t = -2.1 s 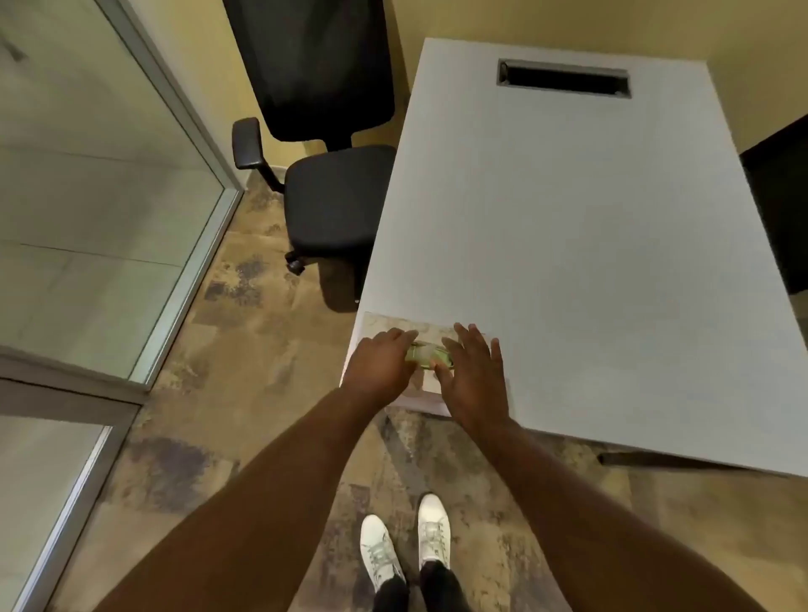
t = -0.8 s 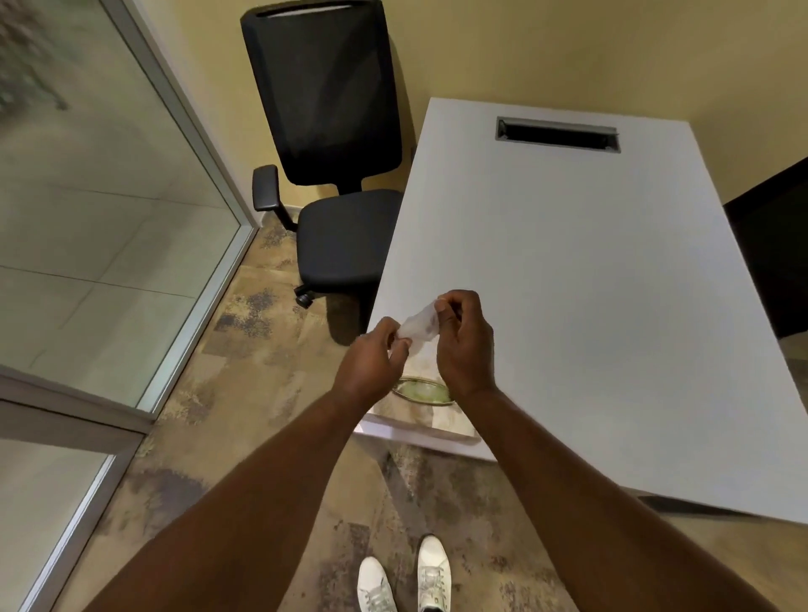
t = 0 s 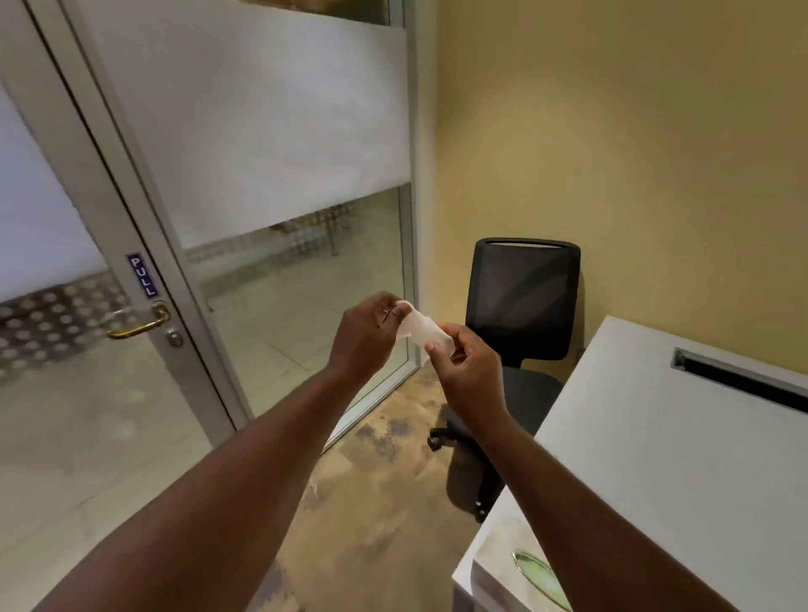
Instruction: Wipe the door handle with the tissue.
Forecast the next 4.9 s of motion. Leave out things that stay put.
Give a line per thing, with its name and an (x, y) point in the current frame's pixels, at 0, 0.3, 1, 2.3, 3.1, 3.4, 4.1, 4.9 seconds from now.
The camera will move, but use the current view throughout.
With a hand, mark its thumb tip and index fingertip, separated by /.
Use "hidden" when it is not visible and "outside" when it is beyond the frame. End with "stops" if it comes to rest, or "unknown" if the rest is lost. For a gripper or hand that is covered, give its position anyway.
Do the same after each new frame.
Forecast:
white paper tissue: (423, 331) (313, 284) (109, 226) (103, 227) (151, 292) (148, 314) (156, 329) (138, 337)
left hand: (403, 307)/(405, 310) (293, 259)/(297, 262) (81, 209)/(94, 227) (50, 246)/(43, 225) (67, 261)/(53, 230) stops
right hand: (428, 345)/(436, 331) (329, 305)/(332, 307) (102, 230)/(117, 224) (102, 218)/(104, 210) (146, 299)/(149, 292) (153, 323)/(155, 317) (170, 327)/(157, 316) (156, 344)/(139, 327)

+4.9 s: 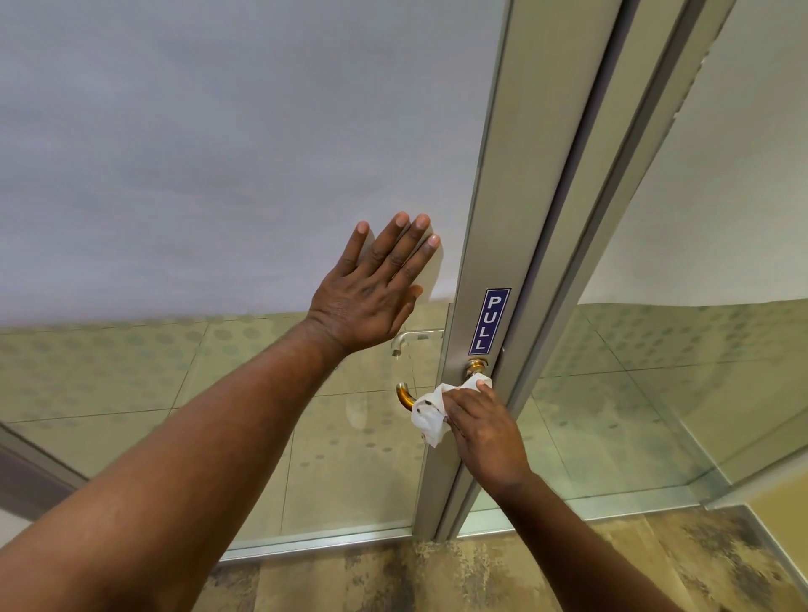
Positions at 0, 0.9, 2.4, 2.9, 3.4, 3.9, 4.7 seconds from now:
white paper tissue: (437, 410) (396, 403) (431, 407) (467, 401) (501, 406) (492, 393) (473, 376)
right hand: (453, 434)/(447, 399) (407, 415)/(409, 389) (454, 426)/(441, 408) (478, 430)/(474, 411) (516, 396)/(519, 385) (500, 373)/(506, 359) (484, 359)/(491, 365)

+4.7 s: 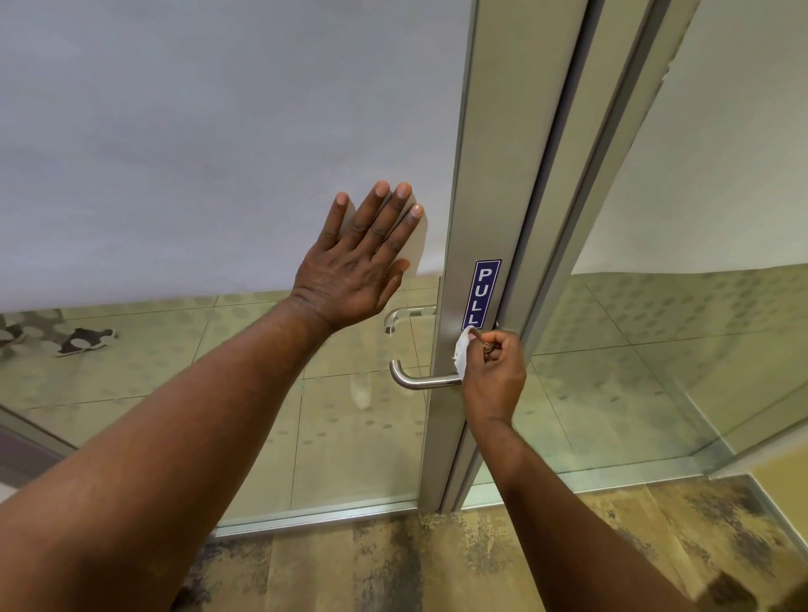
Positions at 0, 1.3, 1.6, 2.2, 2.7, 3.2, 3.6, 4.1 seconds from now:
white paper tissue: (465, 351) (468, 344) (469, 351) (454, 362) (454, 362) (453, 363) (460, 368) (473, 361)
right hand: (476, 333)/(483, 340) (479, 334)/(478, 345) (478, 335)/(471, 346) (477, 350)/(462, 348) (467, 358)/(460, 347) (466, 360)/(457, 349) (470, 359)/(465, 353) (477, 354)/(482, 353)

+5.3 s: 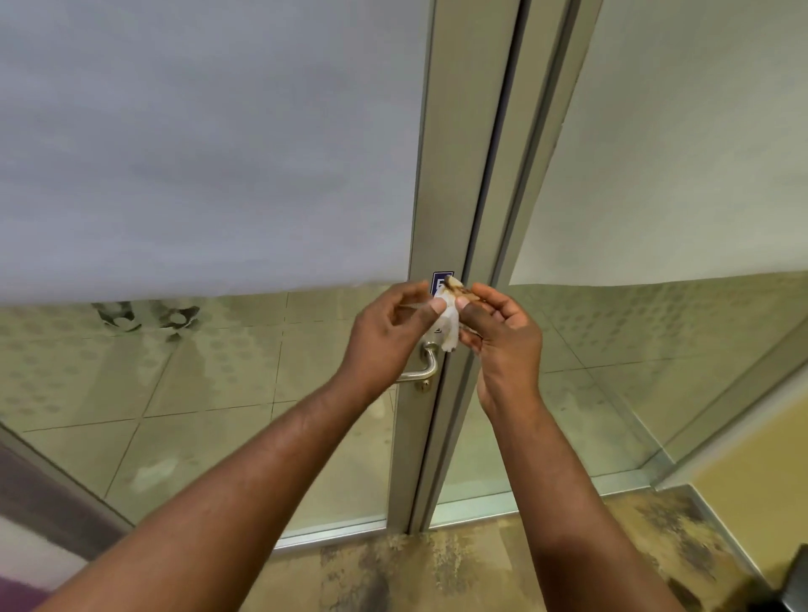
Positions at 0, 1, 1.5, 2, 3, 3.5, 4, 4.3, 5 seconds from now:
white paper tissue: (447, 314) (447, 347) (452, 348) (445, 351) (461, 369) (438, 350) (428, 384) (411, 366) (411, 361)
left hand: (436, 304)/(432, 289) (426, 319)/(419, 312) (429, 333)/(434, 329) (435, 349)/(438, 344) (354, 256)/(364, 213) (344, 244)/(354, 201) stops
right hand: (461, 302)/(472, 289) (469, 347)/(455, 338) (464, 337)/(448, 331) (454, 337)/(452, 349) (467, 369)/(474, 362) (437, 356)/(438, 356) (427, 376)/(429, 380) (429, 374)/(418, 367) (438, 378)/(415, 365)

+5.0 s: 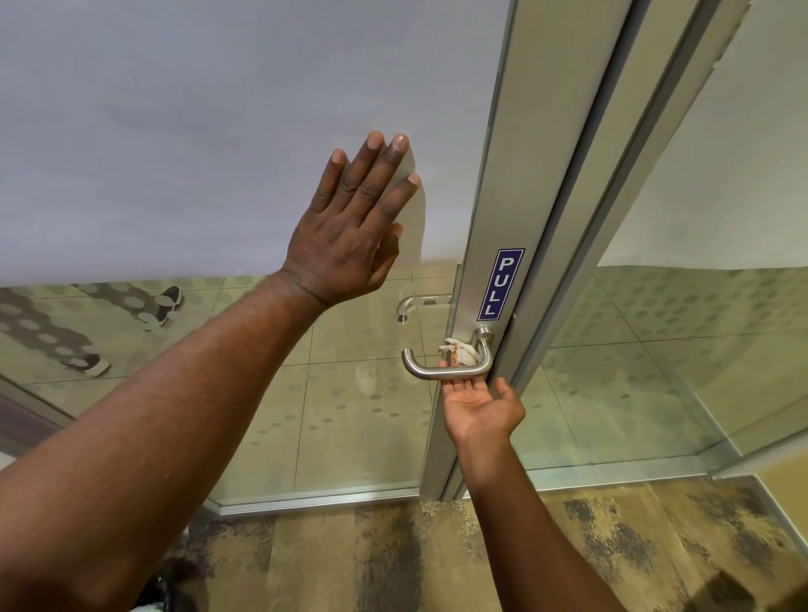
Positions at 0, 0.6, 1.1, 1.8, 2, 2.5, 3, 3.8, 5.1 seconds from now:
white paper tissue: (460, 352) (499, 348) (492, 332) (479, 346) (483, 341) (474, 363) (483, 368) (387, 350) (513, 376)
left hand: (387, 213)/(398, 154) (389, 213)/(400, 156) (388, 212)/(400, 154) (389, 213)/(399, 153) (389, 213)/(401, 154) (389, 213)/(401, 153) (389, 214)/(401, 154) (390, 214)/(400, 154) (425, 260)/(425, 221)
right hand: (492, 375)/(465, 357) (505, 348)/(497, 336) (501, 335)/(497, 336) (470, 344)/(482, 342) (483, 344)/(490, 342) (487, 364)/(474, 353) (477, 385)/(483, 373) (398, 367)/(394, 357) (532, 375)/(528, 366)

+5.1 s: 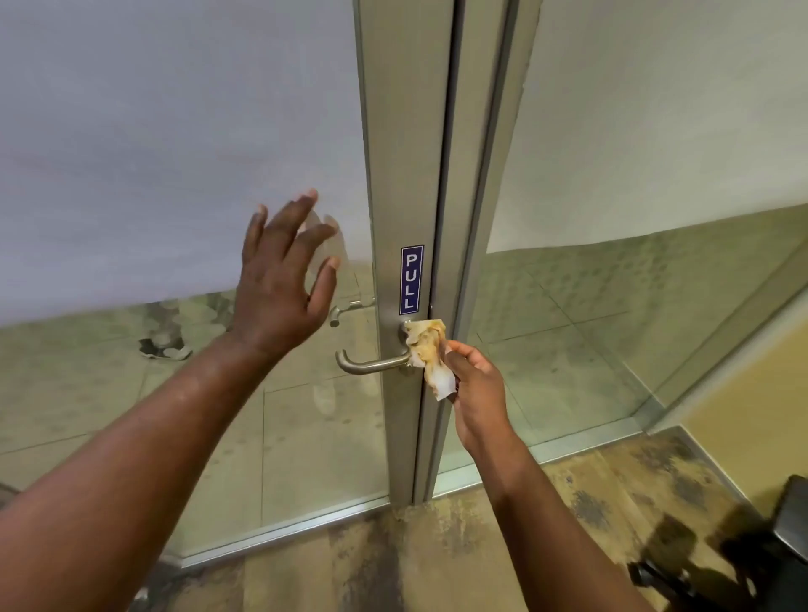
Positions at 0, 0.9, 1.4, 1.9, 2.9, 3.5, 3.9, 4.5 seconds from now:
white paper tissue: (431, 356) (419, 382) (420, 387) (451, 348) (357, 355) (422, 344) (421, 339) (413, 343)
left hand: (329, 261)/(325, 228) (386, 366)/(394, 373) (401, 397)/(413, 358) (308, 256)/(315, 196) (296, 220)/(291, 163) stops
right hand: (446, 352)/(442, 345) (442, 375)/(426, 355) (420, 388)/(412, 365) (463, 354)/(459, 340) (357, 383)/(344, 366) (426, 358)/(422, 338) (422, 344)/(422, 332) (416, 347)/(417, 345)

